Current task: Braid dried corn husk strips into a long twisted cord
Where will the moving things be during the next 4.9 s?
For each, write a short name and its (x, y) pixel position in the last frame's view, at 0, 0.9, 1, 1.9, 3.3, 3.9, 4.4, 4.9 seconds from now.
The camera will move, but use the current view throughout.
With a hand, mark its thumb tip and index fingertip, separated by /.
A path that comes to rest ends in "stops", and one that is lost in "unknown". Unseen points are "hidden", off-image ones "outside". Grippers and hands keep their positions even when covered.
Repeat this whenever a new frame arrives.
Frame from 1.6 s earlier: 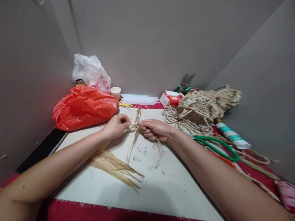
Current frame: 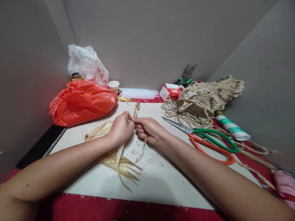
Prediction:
thin corn husk strip: (118, 158) (145, 155) (146, 152) (159, 151) hidden hidden hidden hidden
left hand: (131, 123)/(133, 122) (135, 122)/(135, 124) (135, 123)/(135, 124) (135, 122)/(134, 128) (136, 122)/(135, 125) (136, 120)/(130, 124) (135, 121)/(133, 126) (131, 127)/(128, 130)
right hand: (131, 121)/(140, 123) (132, 121)/(140, 124) (132, 122)/(141, 124) (135, 125)/(138, 130) (136, 141)/(133, 140) (132, 119)/(133, 121) (131, 120)/(140, 127) (132, 122)/(138, 127)

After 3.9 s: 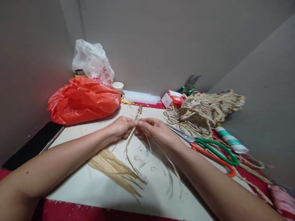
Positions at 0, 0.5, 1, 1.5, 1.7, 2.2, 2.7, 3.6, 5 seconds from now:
left hand: (141, 124)/(134, 128) (140, 126)/(137, 130) (135, 131)/(130, 134) (140, 128)/(136, 131) (136, 122)/(136, 129) (137, 128)/(139, 134) (141, 129)/(138, 135) (140, 129)/(134, 133) (139, 134)/(136, 139)
right hand: (137, 123)/(138, 125) (136, 124)/(144, 132) (136, 126)/(142, 132) (137, 128)/(142, 132) (136, 127)/(139, 132) (136, 130)/(140, 135) (140, 132)/(143, 138) (136, 138)/(136, 144) (136, 125)/(144, 135)

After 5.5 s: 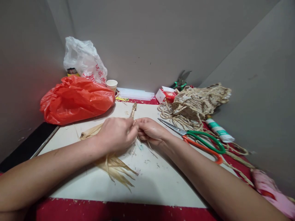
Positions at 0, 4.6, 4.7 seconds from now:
wide dried corn husk: (114, 168) (119, 157) (124, 158)
right hand: (130, 125)/(136, 129) (101, 132)/(105, 132) (110, 131)/(114, 134)

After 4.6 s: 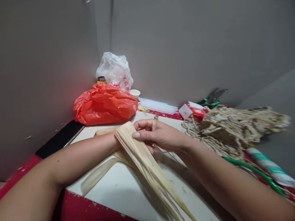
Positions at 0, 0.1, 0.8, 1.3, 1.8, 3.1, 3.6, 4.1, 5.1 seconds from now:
wide dried corn husk: (147, 167) (149, 169) (155, 178) (155, 183) (157, 181) (168, 183) (190, 140) (166, 189) (135, 188)
thin corn husk strip: hidden hidden hidden hidden hidden hidden (215, 133) (193, 139) (160, 147)
right hand: (133, 137)/(133, 138) (139, 138)/(141, 142) (154, 154)/(160, 153) (153, 151)/(159, 156) (154, 147)/(158, 152) (157, 143)/(161, 151) (265, 92)/(252, 104) unknown

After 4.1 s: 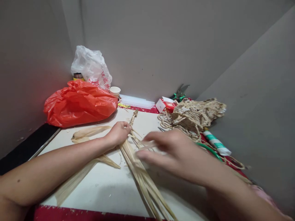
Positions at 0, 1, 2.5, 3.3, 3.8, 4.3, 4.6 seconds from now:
wide dried corn husk: (143, 179) (115, 184) stops
thin corn husk strip: (161, 131) (136, 142) (134, 144) (153, 161) (157, 164) (157, 163) (144, 170)
left hand: (133, 127)/(131, 132) (135, 127)/(130, 130) (135, 126)/(131, 130) (137, 130)/(135, 131) (137, 130)/(136, 131) (135, 130)/(136, 133) (137, 129)/(137, 134)

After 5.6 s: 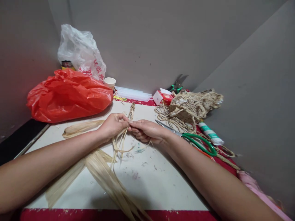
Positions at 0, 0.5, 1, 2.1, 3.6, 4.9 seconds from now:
left hand: (131, 126)/(131, 125) (127, 124)/(132, 127) (126, 136)/(138, 118) (132, 128)/(129, 134) (135, 130)/(127, 133) (128, 133)/(122, 140)
right hand: (128, 121)/(136, 131) (128, 124)/(134, 131) (128, 126)/(139, 133) (132, 131)/(134, 138) (129, 140)/(134, 148) (128, 130)/(133, 136)

